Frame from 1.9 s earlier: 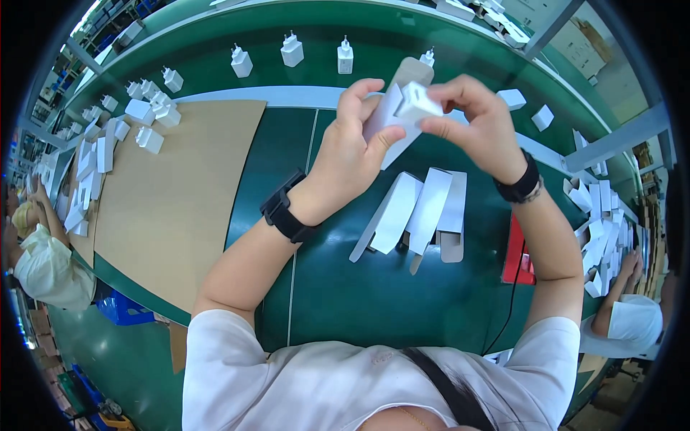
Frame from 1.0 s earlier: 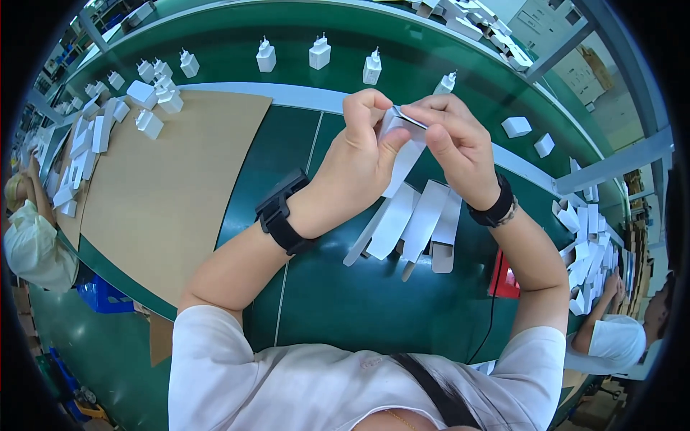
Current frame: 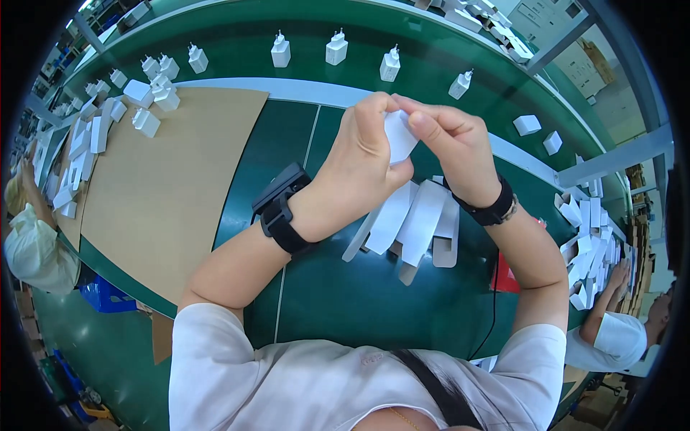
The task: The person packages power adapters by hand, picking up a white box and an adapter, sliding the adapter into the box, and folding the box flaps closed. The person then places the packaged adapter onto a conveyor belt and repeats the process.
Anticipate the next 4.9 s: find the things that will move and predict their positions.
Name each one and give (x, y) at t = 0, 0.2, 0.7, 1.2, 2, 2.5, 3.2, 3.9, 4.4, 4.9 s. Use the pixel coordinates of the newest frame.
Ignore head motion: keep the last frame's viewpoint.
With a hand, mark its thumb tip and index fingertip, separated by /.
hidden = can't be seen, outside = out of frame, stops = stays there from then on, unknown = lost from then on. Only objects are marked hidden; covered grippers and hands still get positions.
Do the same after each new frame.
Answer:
white cardboard box: (398, 137) (396, 133) (504, 111) hidden hidden (532, 121) stops
white cardboard box: (388, 219) (388, 219) (389, 210) (354, 126) (381, 121) (383, 104) (362, 141) (348, 139) (348, 141) (459, 109)
left hand: (400, 157)/(393, 105) (400, 153)/(393, 96) (406, 210)/(396, 152) (331, 114)/(328, 95) (369, 143)/(359, 113) (371, 138)/(367, 122) (388, 137)/(370, 88) (380, 152)/(352, 95) (384, 154)/(358, 92) (376, 164)/(338, 87)
right hand: (411, 124)/(398, 109) (400, 149)/(391, 105) (525, 107)/(531, 102) (476, 85)/(476, 82) (463, 97)/(474, 85) (446, 94)/(443, 68) (390, 109)/(390, 114) (396, 104)/(382, 94) (386, 134)/(369, 99) (485, 94)/(477, 79)

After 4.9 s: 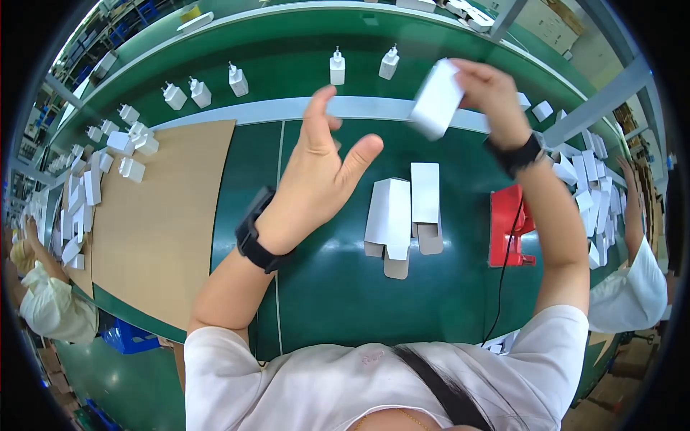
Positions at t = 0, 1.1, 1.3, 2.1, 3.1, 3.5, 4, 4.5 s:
white cardboard box: (438, 99) (467, 75) stops
white cardboard box: (389, 217) (303, 120) (307, 149) (305, 141) (287, 128) (418, 75) (511, 98) (511, 98)
white cardboard box: (425, 196) (425, 196) (425, 196) (425, 196) (425, 196) (425, 196) (425, 196) (374, 141)
white power adapter: hidden (430, 38) (401, 77) (314, 110) (272, 136) hidden hidden hidden
white power adapter: (388, 64) (388, 64) (388, 64) (388, 64) (388, 64) (388, 64) (388, 64) (450, 37)
left hand: (381, 157)/(337, 100) (279, 156)/(273, 122) (300, 168)/(266, 148) (314, 178)/(282, 131) (317, 176)/(261, 132) (347, 175)/(304, 120) (410, 195)/(429, 164) (344, 178)/(339, 145)
right hand: (457, 80)/(448, 68) (447, 38)/(428, 16) (429, 68)/(403, 52) (347, 109)/(348, 61) (328, 119)/(316, 73) (431, 43)/(430, 20) (490, 52)/(483, 39) (464, 42)/(462, 25)

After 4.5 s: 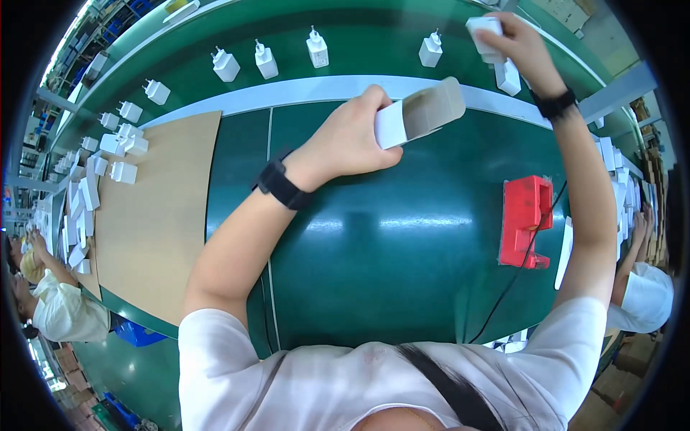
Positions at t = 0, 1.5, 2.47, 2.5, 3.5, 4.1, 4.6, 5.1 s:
white cardboard box: (410, 119) (354, 94) (514, 71) (515, 72) (540, 70) stops
white cardboard box: hidden hidden hidden hidden hidden (617, 208) (507, 387) (212, 128)
white power adapter: (486, 38) (360, 67) hidden hidden hidden hidden hidden hidden
white power adapter: (430, 50) (430, 50) (430, 50) (430, 50) (374, 132) (352, 130) stops
left hand: (399, 150)/(392, 122) (385, 130)/(335, 101) (307, 153)/(291, 122) (301, 149)/(285, 121) (366, 189)/(335, 108) unknown
right hand: (490, 38)/(488, 23) (402, 74)/(395, 55) (511, 52)/(512, 50) (510, 53)/(513, 49) (374, 158)/(377, 98) (608, 217)/(615, 191) unknown

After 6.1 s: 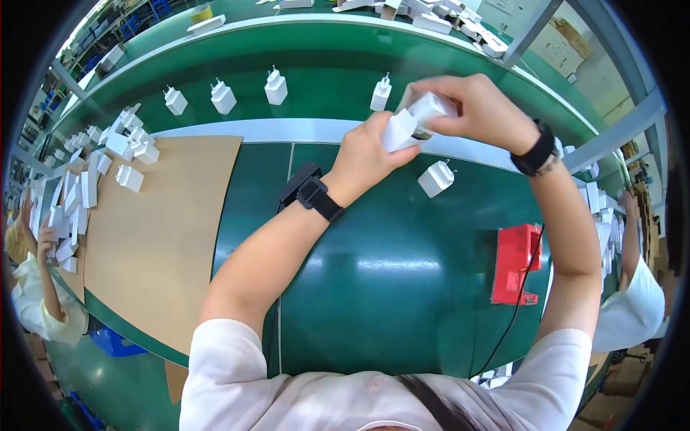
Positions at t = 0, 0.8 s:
white cardboard box: (400, 129) (347, 80)
left hand: (417, 152)/(394, 117) (351, 64)/(350, 64)
right hand: (439, 125)/(415, 95) (604, 136)/(598, 125)

